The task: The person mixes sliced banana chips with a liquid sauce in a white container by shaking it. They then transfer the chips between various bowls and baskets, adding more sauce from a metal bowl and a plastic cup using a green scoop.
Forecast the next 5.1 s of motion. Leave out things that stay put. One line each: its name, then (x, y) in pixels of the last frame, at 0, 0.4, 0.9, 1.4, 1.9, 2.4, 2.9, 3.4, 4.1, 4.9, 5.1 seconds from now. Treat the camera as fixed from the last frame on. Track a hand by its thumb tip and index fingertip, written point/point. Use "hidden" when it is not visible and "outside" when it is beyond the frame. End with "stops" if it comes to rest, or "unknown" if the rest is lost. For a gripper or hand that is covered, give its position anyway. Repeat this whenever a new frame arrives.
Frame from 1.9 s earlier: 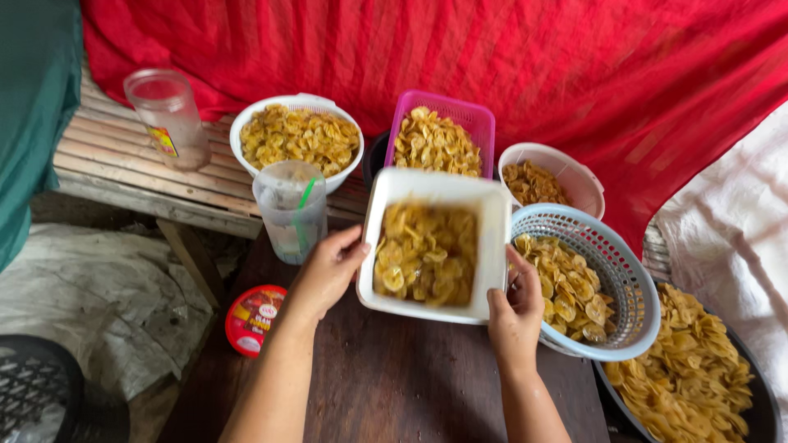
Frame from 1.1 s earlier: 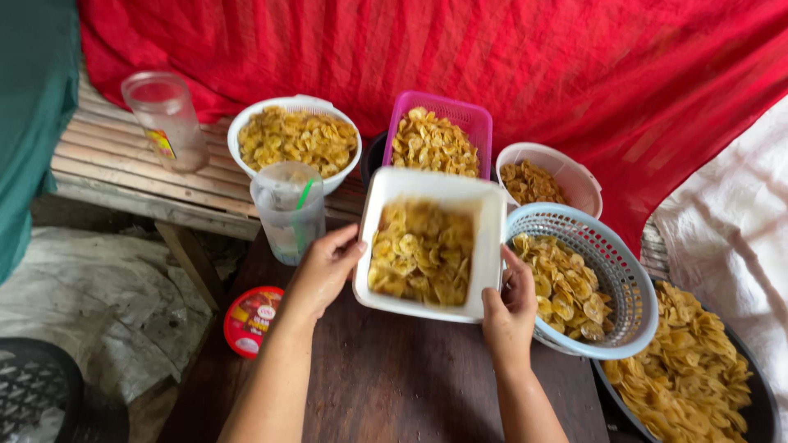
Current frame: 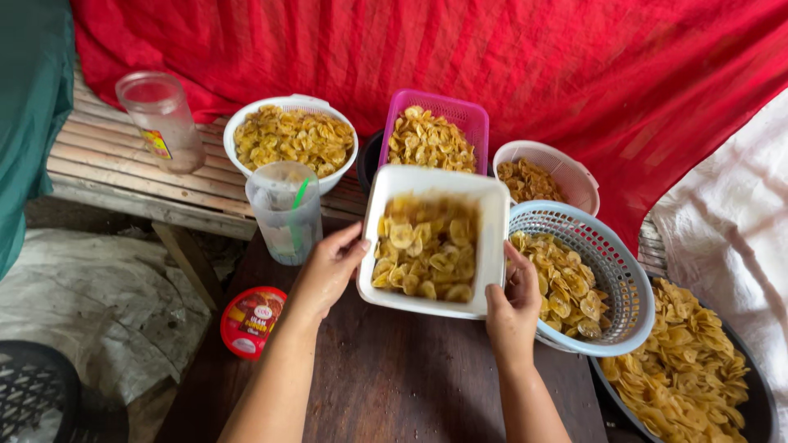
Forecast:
white square plastic tub: (433, 242) (412, 260) (424, 246) (431, 241) (428, 246) (422, 255) (413, 266) (422, 252) (428, 248) (428, 253) (419, 268)
left hand: (366, 245)/(371, 228) (359, 243)/(368, 235) (365, 250)/(371, 232) (362, 249)/(365, 231) (361, 248)/(368, 233) (364, 245)/(370, 234) (362, 250)/(370, 242) (364, 251)/(373, 240) (364, 248)/(366, 231) (365, 248)/(372, 238) (368, 251)/(376, 251)
right hand: (492, 286)/(506, 244) (467, 291)/(474, 253) (481, 290)/(492, 250) (489, 288)/(504, 246) (484, 287)/(497, 245) (478, 288)/(486, 250) (469, 291)/(472, 254) (480, 292)/(485, 252) (487, 290)/(496, 250) (486, 291)/(495, 251) (475, 293)/(480, 254)

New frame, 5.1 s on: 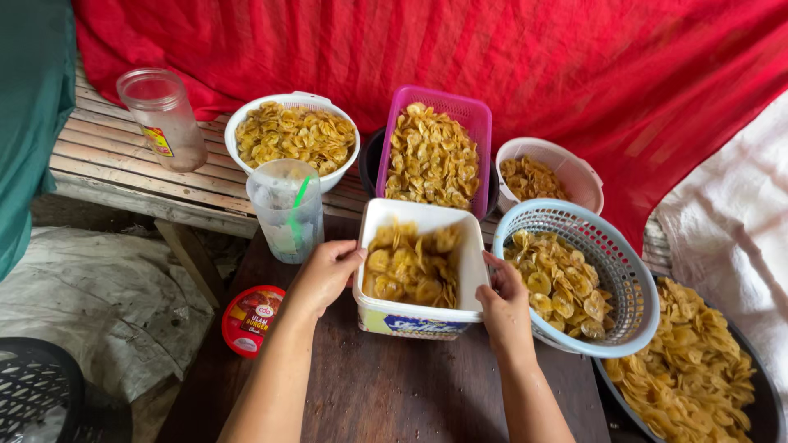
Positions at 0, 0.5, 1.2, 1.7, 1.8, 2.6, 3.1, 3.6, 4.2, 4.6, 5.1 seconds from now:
white square plastic tub: (420, 266) (419, 266) (432, 243) (427, 249) (428, 242) (433, 240) (433, 241) (432, 249) (431, 242) (422, 269) (424, 265)
left hand: (368, 249)/(376, 248) (367, 247)/(374, 244) (364, 248)/(371, 234) (364, 246)/(367, 232) (362, 251)/(366, 235) (364, 246)/(367, 231) (367, 245)/(372, 235) (369, 247)/(374, 237) (363, 253)/(370, 242) (369, 250)/(377, 249) (371, 254)/(378, 254)
right hand: (476, 291)/(481, 252) (482, 291)/(487, 253) (489, 286)/(504, 244) (486, 288)/(496, 247) (486, 292)/(500, 249) (490, 289)/(507, 247) (490, 284)/(506, 243) (488, 285)/(500, 243) (488, 292)/(503, 249) (479, 293)/(484, 254) (483, 291)/(487, 253)

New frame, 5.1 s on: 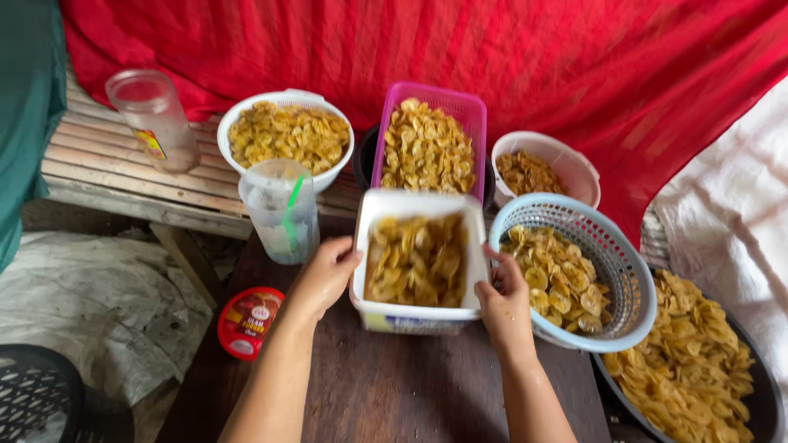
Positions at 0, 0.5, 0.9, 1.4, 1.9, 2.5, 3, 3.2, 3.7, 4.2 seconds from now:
white square plastic tub: (419, 261) (421, 244) (422, 254) (414, 262) (419, 262) (419, 257) (415, 266) (418, 251) (426, 239) (431, 239)
left hand: (366, 251)/(373, 251) (362, 250)/(369, 242) (363, 245)/(368, 235) (363, 246)/(371, 240) (367, 248)/(373, 241) (362, 245)/(366, 235) (362, 245)/(363, 237) (362, 249)/(365, 241) (358, 250)/(364, 236) (362, 246)/(364, 230)
right hand: (478, 286)/(482, 248) (480, 285)/(489, 246) (480, 285)/(487, 247) (472, 290)/(476, 254) (477, 287)/(480, 251) (479, 286)/(485, 250) (473, 289)/(477, 253) (476, 287)/(483, 247) (484, 287)/(499, 245) (489, 284)/(504, 243)

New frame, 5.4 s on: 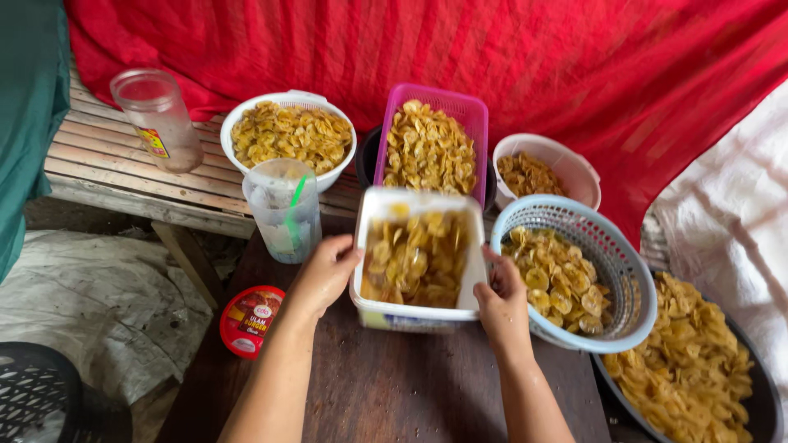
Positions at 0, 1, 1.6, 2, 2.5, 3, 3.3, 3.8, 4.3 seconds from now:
white square plastic tub: (419, 257) (427, 240) (417, 264) (429, 240) (424, 245) (425, 256) (431, 244) (426, 253) (421, 256)
left hand: (367, 250)/(374, 247) (363, 246)/(367, 230) (366, 252)/(371, 244) (363, 243)/(368, 227) (361, 238)/(364, 224) (367, 243)/(373, 233) stops
right hand: (476, 289)/(479, 251) (485, 291)/(498, 247) (475, 293)/(479, 256) (487, 286)/(501, 244) (481, 288)/(494, 247) (481, 289)/(490, 248) (488, 285)/(502, 242) (483, 288)/(492, 248) (479, 288)/(486, 250)

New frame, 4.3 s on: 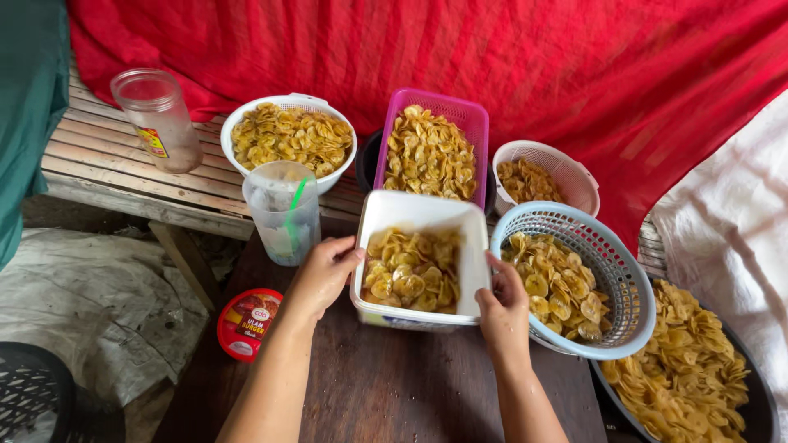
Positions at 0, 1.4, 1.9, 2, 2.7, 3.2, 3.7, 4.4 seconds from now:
white square plastic tub: (420, 260) (695, 196) (683, 194) (678, 201) (682, 221) (706, 196) (424, 236) (393, 290)
left hand: (364, 246)/(368, 236) (513, 264)/(509, 250) (508, 265)/(509, 247) (506, 264)/(509, 249) (504, 262)/(508, 257) (481, 199)/(466, 183) (359, 249)/(354, 219) (334, 307)/(327, 270)
right hand: (477, 291)/(484, 253) (705, 238)/(708, 189) (690, 258)/(677, 221) (693, 260)/(673, 229) (707, 274)/(679, 248) (747, 256)/outside (488, 232)/(494, 210) (468, 165)/(461, 169)

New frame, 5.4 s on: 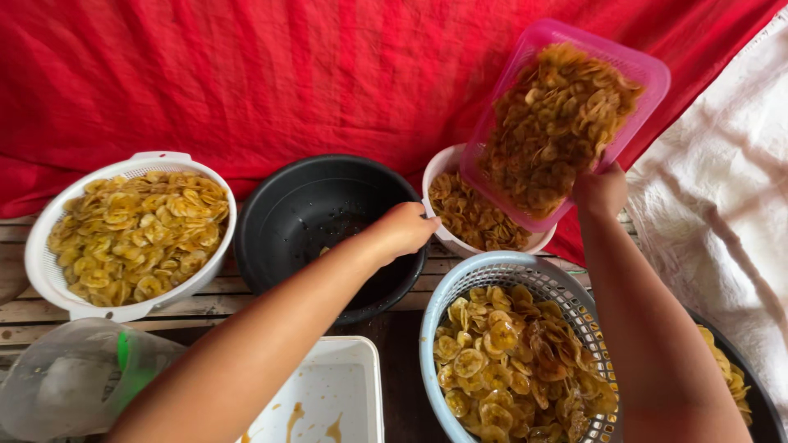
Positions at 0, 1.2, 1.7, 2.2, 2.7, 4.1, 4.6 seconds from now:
pink rectangular basket: (563, 126) (559, 136) (560, 130) (553, 131) (555, 126) (495, 109) (315, 182)
left hand: (439, 220)/(430, 221) (441, 215)/(438, 192) (443, 212)/(436, 190) (436, 206)/(431, 173) (458, 202)/(449, 158) (386, 108)/(373, 109) (247, 194)/(237, 187)
right hand: (585, 162)/(592, 167) (565, 193)/(572, 179) (575, 181)/(591, 152) (579, 179)/(588, 147) (575, 175)/(602, 138) (608, 242)/(626, 229) (603, 403)/(593, 394)

